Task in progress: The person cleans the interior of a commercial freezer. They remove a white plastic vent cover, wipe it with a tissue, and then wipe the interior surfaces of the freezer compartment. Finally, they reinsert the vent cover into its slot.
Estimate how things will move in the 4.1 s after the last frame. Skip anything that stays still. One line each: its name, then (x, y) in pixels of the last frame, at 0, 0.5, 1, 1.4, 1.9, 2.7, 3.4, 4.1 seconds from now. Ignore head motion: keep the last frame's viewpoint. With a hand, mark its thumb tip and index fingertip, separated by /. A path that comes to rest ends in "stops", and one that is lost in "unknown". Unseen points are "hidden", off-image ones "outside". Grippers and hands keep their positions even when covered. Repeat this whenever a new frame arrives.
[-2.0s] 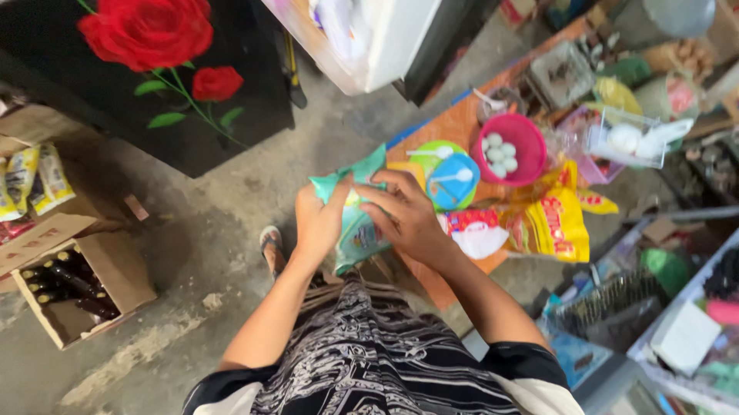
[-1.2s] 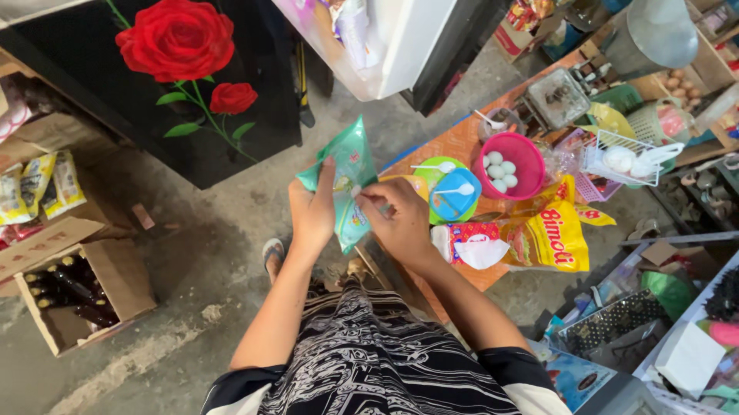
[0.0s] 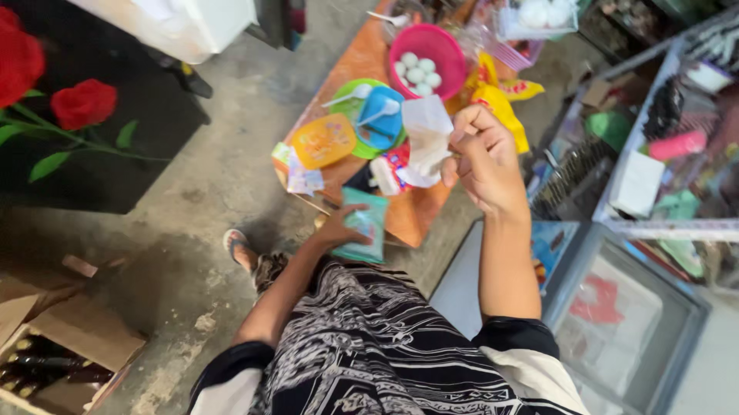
teal wet wipes pack: (363, 225) (424, 226) hidden hidden hidden hidden hidden hidden
white wet wipe: (425, 141) (431, 167) (228, 204) (80, 240) outside outside outside outside
left hand: (368, 244)/(368, 208) (397, 172)/(408, 170) (212, 205)/(205, 203) outside outside outside outside outside
right hand: (456, 134)/(458, 134) (458, 159)/(458, 155) (242, 185)/(232, 182) (130, 163)/(110, 173) outside outside outside outside

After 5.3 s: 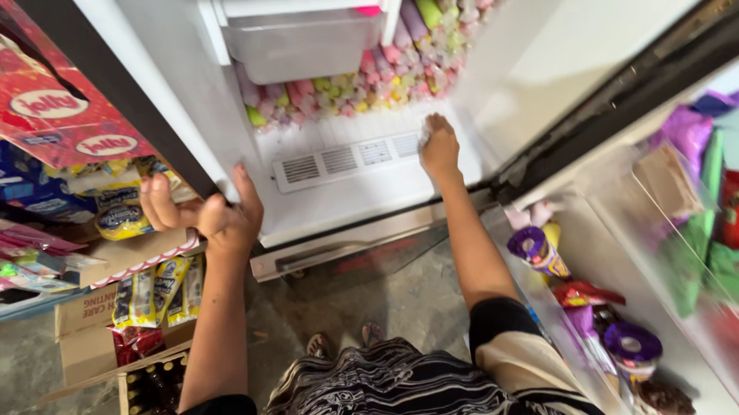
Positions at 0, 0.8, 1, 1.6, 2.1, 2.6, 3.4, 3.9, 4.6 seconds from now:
white wet wipe: (424, 136) (331, 134) (307, 129) (274, 146) (279, 160) (365, 163) (438, 254) (421, 271) (432, 194)
white slotted plastic vent cover: (358, 157) (358, 157) (358, 157) (358, 157) (358, 157) (358, 157) (383, 150) (400, 189) (383, 213)
left hand: (237, 170)/(201, 191) (239, 168)/(189, 171) (239, 169)/(191, 172) (237, 168)/(189, 172) (234, 166)/(186, 170) (274, 185)/(265, 179) (368, 184)/(356, 137) (378, 250)/(363, 201) (355, 237)/(399, 246)
right hand: (430, 135)/(429, 116) (339, 146)/(326, 142) (322, 143)/(307, 135) (289, 178)/(277, 151) (291, 187)/(282, 158) (354, 163)/(359, 152) (435, 249)/(434, 243) (427, 268)/(421, 262) (420, 199)/(428, 183)

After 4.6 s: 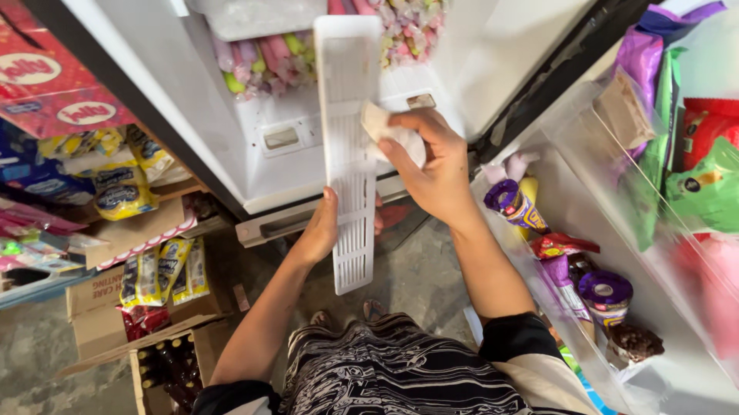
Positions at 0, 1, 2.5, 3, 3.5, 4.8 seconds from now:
white wet wipe: (393, 136) (405, 168) (374, 250) (409, 239) (396, 263) (478, 87)
white slotted plastic vent cover: (350, 161) (408, 140) (431, 129) (434, 123) (418, 127) (409, 185)
left hand: (326, 188)/(374, 200) (370, 159)/(411, 168) (397, 119)/(451, 141) (398, 133)/(444, 158) (390, 110)/(442, 137) (367, 194)/(404, 201)
right hand: (383, 142)/(388, 124) (406, 190)/(404, 169) (389, 260)/(374, 252) (418, 264)/(410, 246) (407, 266)/(397, 256) (479, 131)/(479, 115)

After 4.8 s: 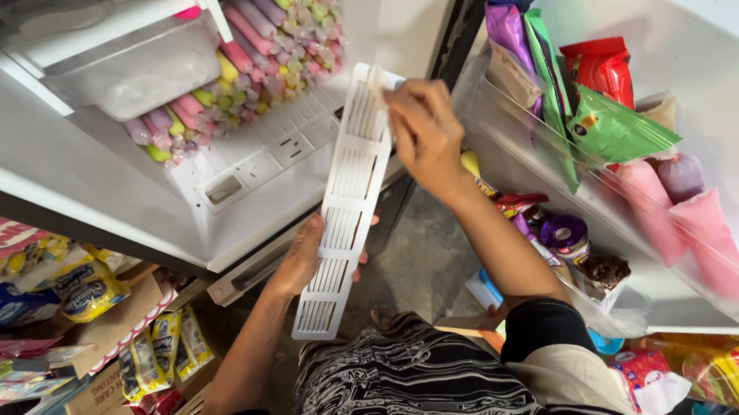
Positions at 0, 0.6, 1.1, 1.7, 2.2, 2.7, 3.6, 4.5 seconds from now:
white wet wipe: (381, 85) (330, 196) (395, 77) (415, 88) (403, 119) (391, 142) (369, 153) (329, 216)
white slotted plastic vent cover: (350, 196) (361, 198) (371, 204) (370, 199) (371, 200) (362, 194) (356, 186) (344, 166)
left hand: (315, 217)/(357, 210) (332, 210)/(364, 209) (338, 223)/(365, 201) (337, 226)/(363, 196) (338, 230)/(361, 196) (325, 220)/(358, 195) (312, 211)/(357, 192) (313, 176)/(352, 171)
right hand: (398, 124)/(392, 110) (359, 199)/(342, 184) (412, 115)/(401, 91) (426, 106)/(416, 91) (429, 136)/(402, 117) (416, 147)/(397, 142) (393, 165)/(375, 158) (352, 225)/(335, 215)

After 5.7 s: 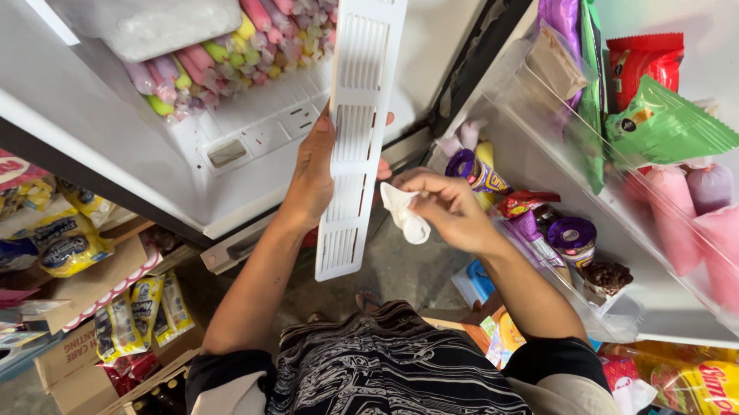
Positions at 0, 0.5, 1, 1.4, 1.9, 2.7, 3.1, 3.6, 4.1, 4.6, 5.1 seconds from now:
white wet wipe: (404, 214) (394, 190) (399, 200) (398, 203) (405, 200) (370, 237) (346, 279) (386, 198) (364, 132) (348, 148) (332, 94)
white slotted plastic vent cover: (356, 133) (371, 132) (367, 131) (369, 133) (373, 135) (359, 117) (355, 126) (307, 166) (330, 189) (260, 196) (138, 262)
left hand: (323, 118)/(360, 96) (340, 131)/(365, 92) (336, 126)/(371, 98) (334, 121)/(373, 105) (338, 116)/(383, 108) (323, 101)/(379, 99) (324, 108)/(379, 112) (306, 195)/(294, 155) (347, 200)/(336, 172) (285, 230)/(277, 206) (202, 274)/(170, 247)
right hand: (408, 204)/(397, 198) (387, 180)/(389, 174) (390, 187)/(394, 185) (390, 197)/(393, 192) (400, 197)/(402, 187) (399, 240)/(367, 230) (371, 285)/(347, 277) (391, 185)/(381, 183) (359, 144)/(361, 117) (358, 157)/(346, 154) (342, 102)/(333, 93)

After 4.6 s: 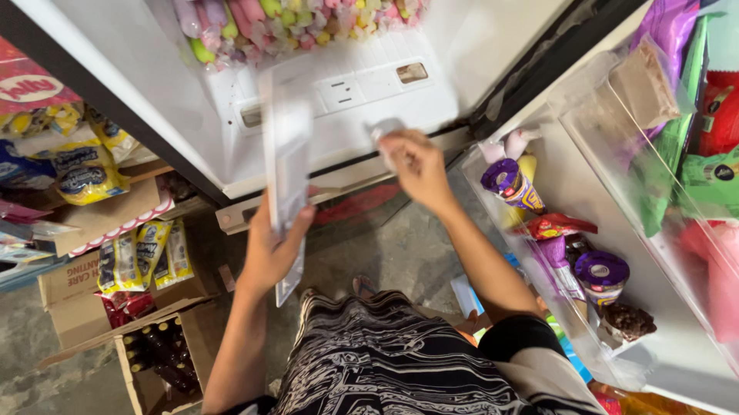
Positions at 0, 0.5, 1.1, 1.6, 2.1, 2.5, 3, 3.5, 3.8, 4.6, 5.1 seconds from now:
white wet wipe: (385, 137) (373, 76) (326, 98) (296, 108) (325, 104) (315, 96) (268, 81) (240, 95) (262, 169) (258, 155) (248, 114)
white slotted plastic vent cover: (289, 173) (157, 219) (163, 232) (156, 245) (170, 244) (173, 229) (131, 195) (162, 186) (151, 184) (160, 174) (163, 177)
left hand: (308, 212)/(304, 186) (219, 242)/(190, 209) (214, 247)/(213, 233) (213, 257)/(190, 230) (218, 258)/(217, 243) (220, 244)/(214, 225) (199, 201)/(172, 181) (210, 198)/(195, 192) (206, 195)/(198, 191) (208, 190)/(192, 182) (206, 188)/(186, 177)
right hand: (393, 148)/(382, 143) (382, 86)/(375, 75) (333, 105)/(324, 96) (307, 120)/(291, 122) (338, 117)/(320, 116) (327, 111)/(305, 109) (279, 90)/(263, 82) (250, 106)/(234, 108) (267, 151)/(252, 157) (271, 163)/(259, 168) (264, 119)/(252, 116)

